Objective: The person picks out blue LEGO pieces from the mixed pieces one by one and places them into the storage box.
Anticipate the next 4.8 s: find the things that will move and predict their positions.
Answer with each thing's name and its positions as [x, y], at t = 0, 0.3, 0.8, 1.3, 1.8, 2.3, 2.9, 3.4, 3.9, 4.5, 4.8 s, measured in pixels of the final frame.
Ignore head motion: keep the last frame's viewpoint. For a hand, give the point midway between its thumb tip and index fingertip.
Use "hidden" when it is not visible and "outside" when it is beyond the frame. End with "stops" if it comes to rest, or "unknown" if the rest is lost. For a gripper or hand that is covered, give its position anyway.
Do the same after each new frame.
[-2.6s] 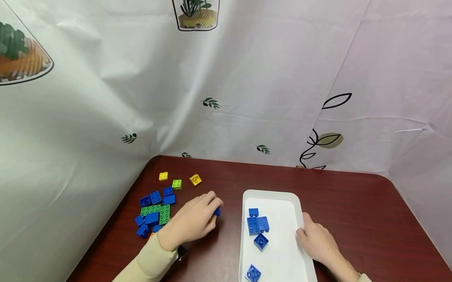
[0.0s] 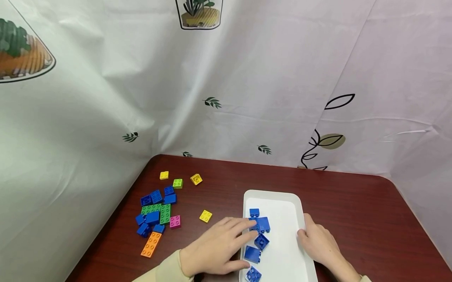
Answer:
blue square LEGO brick: [170, 199] [170, 199] [170, 199] [172, 199] [174, 199] [176, 199] [178, 198] [192, 199] [215, 207] [245, 229] [262, 244]
left hand: [252, 254] [242, 234] [217, 207] [191, 198] [173, 198] [168, 197] [173, 197] [188, 198] [212, 209] [245, 232] [261, 245]

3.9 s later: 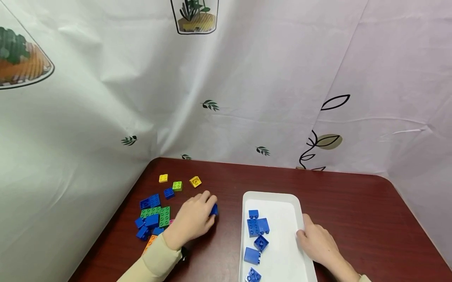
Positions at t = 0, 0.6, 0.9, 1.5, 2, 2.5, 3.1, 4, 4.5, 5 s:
blue square LEGO brick: [214, 209] [244, 230] [261, 245] [275, 264] [272, 268] stops
small blue square LEGO brick: [169, 193] [169, 193] [169, 193] [169, 193] [169, 193] [169, 193] [169, 193] [171, 193] [172, 194] [181, 190]
left hand: [211, 211] [244, 233] [260, 246] [277, 268] [276, 263] [249, 227] [208, 191] [169, 191] [167, 195] [177, 192]

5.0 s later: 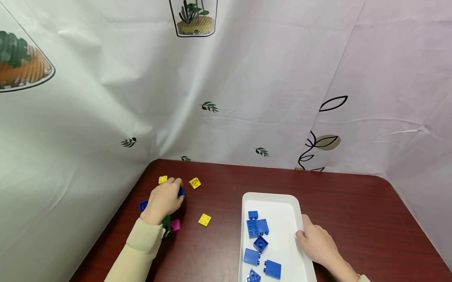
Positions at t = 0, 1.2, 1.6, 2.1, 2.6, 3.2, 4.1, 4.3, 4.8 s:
small blue square LEGO brick: [181, 191] [240, 214] [266, 231] [277, 248] [281, 251] stops
left hand: [177, 193] [239, 216] [262, 234] [276, 245] [273, 243] [234, 218] [174, 190] [162, 190] [142, 196]

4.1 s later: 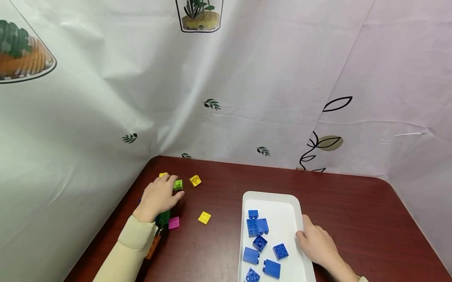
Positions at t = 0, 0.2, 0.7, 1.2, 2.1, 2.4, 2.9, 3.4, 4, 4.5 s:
small dark blue LEGO brick: hidden hidden hidden [146, 201] [156, 196] [160, 196] [172, 192] [213, 193] [257, 213] [273, 227]
blue rectangular LEGO brick: [155, 199] [155, 199] [155, 199] [155, 199] [164, 195] [168, 195] stops
left hand: [175, 188] [163, 188] [142, 193] [142, 197] [152, 200] [156, 200] [168, 195] [209, 195] [256, 213] [271, 226]

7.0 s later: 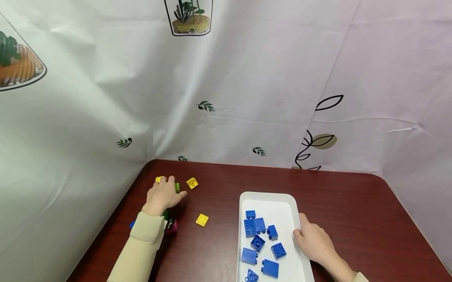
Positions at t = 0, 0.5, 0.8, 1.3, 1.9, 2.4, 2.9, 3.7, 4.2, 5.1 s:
blue rectangular LEGO brick: [166, 196] [167, 195] [168, 195] [174, 195] [203, 194] [242, 223] [259, 258] [263, 272] stops
left hand: [174, 188] [168, 193] [166, 195] [167, 195] [201, 196] [241, 224] [265, 264] [273, 279] [269, 269] [191, 217]

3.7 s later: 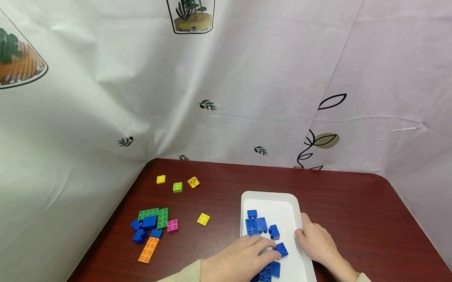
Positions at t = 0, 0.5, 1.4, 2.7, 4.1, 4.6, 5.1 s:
tall blue LEGO brick: [149, 222] [149, 222] [149, 222] [150, 222] [225, 206] [253, 209] [266, 212]
left hand: [275, 280] [271, 270] [192, 217] [145, 226] [222, 208] [251, 210] [265, 212]

